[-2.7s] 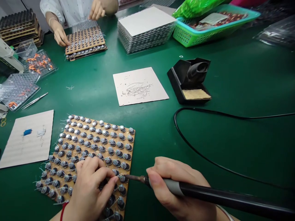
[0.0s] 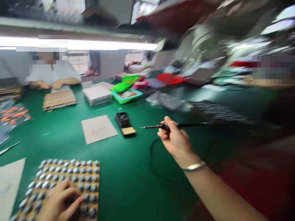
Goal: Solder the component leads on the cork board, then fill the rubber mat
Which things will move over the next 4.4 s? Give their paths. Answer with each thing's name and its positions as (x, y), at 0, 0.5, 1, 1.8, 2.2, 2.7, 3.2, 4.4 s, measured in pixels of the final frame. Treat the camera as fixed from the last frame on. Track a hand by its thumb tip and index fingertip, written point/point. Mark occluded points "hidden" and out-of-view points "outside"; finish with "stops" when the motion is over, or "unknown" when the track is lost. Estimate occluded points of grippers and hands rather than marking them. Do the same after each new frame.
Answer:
black soldering iron with grey grip: (176, 125) (132, 174) (127, 169) (126, 170) (125, 171) (124, 172) (127, 169) (127, 168)
left hand: (80, 199)/(79, 209) (82, 207)/(83, 214) (82, 207)/(84, 215) (83, 208)/(85, 217) (83, 207)/(84, 216) (83, 207)/(84, 217) (83, 206)/(84, 216) (86, 192)/(86, 204)
right hand: (160, 117)/(160, 125) (107, 175)/(112, 187) (104, 174)/(108, 186) (104, 175)/(108, 186) (103, 177)/(107, 187) (103, 177)/(106, 188) (106, 174)/(108, 182) (104, 172)/(108, 180)

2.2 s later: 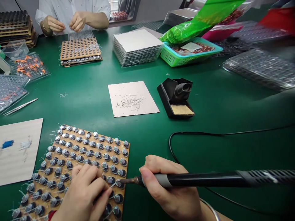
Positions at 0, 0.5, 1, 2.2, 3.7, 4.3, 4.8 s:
black soldering iron with grey grip: (198, 180) (195, 180) (211, 181) (200, 174) (210, 161) (204, 160) (203, 160)
left hand: (104, 183)/(105, 194) (104, 183)/(105, 194) (104, 183)/(106, 193) (109, 171)/(109, 183) (113, 162)/(117, 164) (111, 165)/(118, 162) (112, 165)/(118, 161)
right hand: (141, 167)/(148, 185) (140, 168)/(146, 185) (147, 165)/(152, 180) (143, 160)/(150, 175) (151, 147)/(156, 162) (149, 147)/(154, 162) (148, 148)/(153, 163)

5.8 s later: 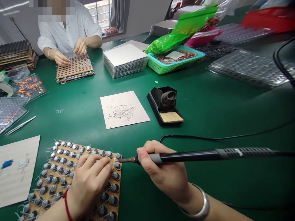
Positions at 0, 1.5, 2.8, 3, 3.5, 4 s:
black soldering iron with grey grip: (187, 157) (190, 152) (210, 174) (212, 185) (207, 183) (201, 176)
left hand: (111, 167)/(113, 166) (112, 166)/(115, 165) outside outside outside outside
right hand: (137, 149)/(144, 162) (141, 146)/(145, 159) (158, 159)/(160, 168) (156, 167)/(159, 178) (155, 166)/(161, 180) (151, 161)/(157, 176)

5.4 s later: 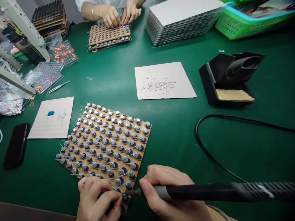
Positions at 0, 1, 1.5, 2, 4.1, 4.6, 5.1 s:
black soldering iron with grey grip: (201, 193) (202, 194) (200, 196) (194, 199) hidden hidden (191, 144)
left hand: (113, 191)/(118, 197) (114, 191)/(118, 197) (114, 192)/(119, 198) (117, 193)/(118, 196) (60, 122)/(58, 121) (60, 121)/(58, 121) (59, 117)/(55, 120)
right hand: (142, 177)/(152, 197) (145, 178)/(156, 199) (144, 177)/(155, 197) (150, 199)/(140, 183) unknown

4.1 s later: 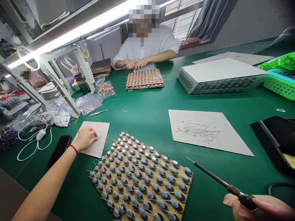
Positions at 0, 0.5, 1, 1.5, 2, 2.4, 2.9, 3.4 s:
black soldering iron with grey grip: hidden hidden (268, 214) outside outside outside outside outside
short white lead wire: hidden hidden hidden hidden (183, 154) (190, 154) stops
left hand: (97, 137)/(95, 136) (98, 137)/(95, 136) (99, 133)/(94, 135) (146, 145)/(144, 145) (176, 150)/(177, 154) (184, 154)/(185, 160) (188, 149)/(184, 156) (186, 151)/(186, 157)

